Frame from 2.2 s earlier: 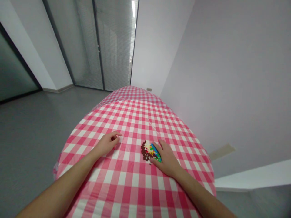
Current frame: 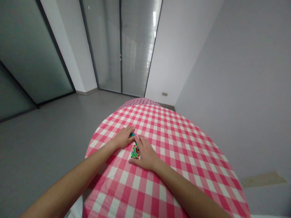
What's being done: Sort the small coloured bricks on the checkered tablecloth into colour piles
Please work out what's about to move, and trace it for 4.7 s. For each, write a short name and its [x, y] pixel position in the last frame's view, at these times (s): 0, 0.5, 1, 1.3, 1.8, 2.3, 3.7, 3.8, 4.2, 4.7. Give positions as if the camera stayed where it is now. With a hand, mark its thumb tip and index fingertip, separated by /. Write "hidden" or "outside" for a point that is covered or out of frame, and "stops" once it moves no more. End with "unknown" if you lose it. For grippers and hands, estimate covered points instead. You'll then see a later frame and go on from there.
pile of small coloured bricks: [135, 149] [130, 143] [136, 141] [136, 135] [126, 141] [132, 139] [138, 139] [140, 138] [140, 139] [134, 141]
left hand: [136, 136]/[136, 129] [134, 153]/[132, 131] [137, 136]/[134, 127] [137, 133]/[136, 126] [126, 150]/[124, 130] [134, 128]/[133, 123] [142, 144]/[141, 133] [143, 141]/[143, 135] [139, 131]/[141, 127] [131, 151]/[132, 134]
right hand: [130, 160]/[134, 137] [130, 127]/[130, 123] [132, 151]/[136, 133] [134, 138]/[136, 128] [125, 126]/[122, 124] [126, 147]/[132, 128] [154, 144]/[152, 139] [152, 146]/[151, 138] [136, 144]/[140, 129] [134, 121]/[132, 118]

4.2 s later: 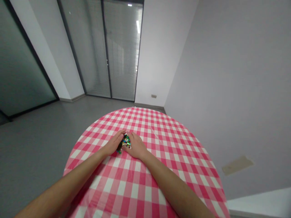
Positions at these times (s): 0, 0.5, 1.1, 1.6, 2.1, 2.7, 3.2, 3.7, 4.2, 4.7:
pile of small coloured bricks: [125, 142] [119, 145] [123, 142] [114, 142] [118, 139] [111, 140] [115, 136] [114, 136] [111, 137] [111, 137]
left hand: [123, 134]/[127, 130] [117, 156]/[118, 138] [124, 134]/[122, 130] [117, 149]/[116, 128] [122, 141]/[118, 127] [110, 133]/[109, 126] [120, 141]/[118, 129] unknown
right hand: [122, 148]/[126, 132] [120, 125]/[118, 122] [119, 156]/[123, 134] [114, 126]/[112, 123] [118, 142]/[124, 129] [114, 123]/[117, 120] [134, 123]/[133, 122] [117, 125]/[117, 122] [139, 134]/[140, 126] [158, 163]/[157, 151]

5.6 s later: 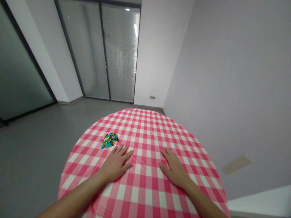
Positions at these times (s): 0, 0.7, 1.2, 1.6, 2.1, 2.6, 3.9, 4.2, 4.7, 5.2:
left hand: [132, 163]/[133, 151] [131, 162]/[133, 151] [124, 152]/[121, 138] [125, 152]/[119, 141] [130, 162]/[132, 149] [131, 164]/[133, 152] stops
right hand: [160, 162]/[161, 151] [159, 123]/[151, 124] [122, 120]/[115, 122] [124, 118]/[117, 120] [153, 159]/[154, 145] [163, 169]/[163, 156] stops

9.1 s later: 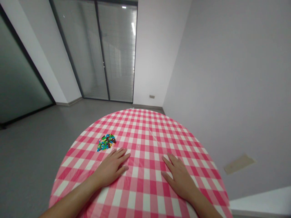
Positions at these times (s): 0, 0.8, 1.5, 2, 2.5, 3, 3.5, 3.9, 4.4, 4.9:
pile of small coloured bricks: [106, 142] [106, 142] [107, 142] [112, 146] [115, 151] [123, 161] [139, 167] stops
left hand: [128, 166]/[131, 155] [125, 166]/[129, 156] [110, 147]/[106, 134] [118, 139]/[119, 136] [121, 140]/[125, 144] [131, 146]/[135, 153] [149, 153]/[153, 161] [127, 172]/[130, 148] [146, 178]/[144, 151] [140, 145]/[142, 141]
right hand: [163, 171]/[163, 158] [163, 172]/[162, 158] [168, 168]/[166, 160] [170, 165]/[168, 158] [170, 165]/[168, 159] [170, 166]/[168, 158] [170, 165]/[168, 158] [170, 166]/[168, 159] [170, 167]/[168, 159] [169, 170]/[166, 161]

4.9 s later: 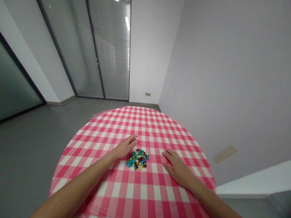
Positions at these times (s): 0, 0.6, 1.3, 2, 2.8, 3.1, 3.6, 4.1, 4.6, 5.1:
thin dark brown brick: [138, 150] [138, 150] [137, 148] [136, 145] [131, 138] [129, 139] [128, 140] [131, 136] [133, 137] [135, 138]
small dark brown brick: hidden hidden hidden hidden hidden hidden [144, 152] [143, 141] [139, 141] [137, 140]
left hand: [137, 141]/[139, 137] [132, 148]/[134, 150] [134, 148]/[135, 151] [135, 148]/[137, 148] [130, 139]/[130, 140] [126, 139]/[127, 140] [125, 140]/[128, 141] [129, 141]/[133, 139] [128, 145]/[135, 140] [128, 145]/[135, 139]
right hand: [165, 162]/[162, 154] [140, 148]/[138, 148] [137, 149]/[137, 151] [138, 145]/[138, 146] [143, 142]/[141, 141] [144, 147]/[141, 148] [146, 153]/[143, 154] [144, 142]/[142, 142] [143, 143]/[138, 143] [143, 144]/[137, 140]

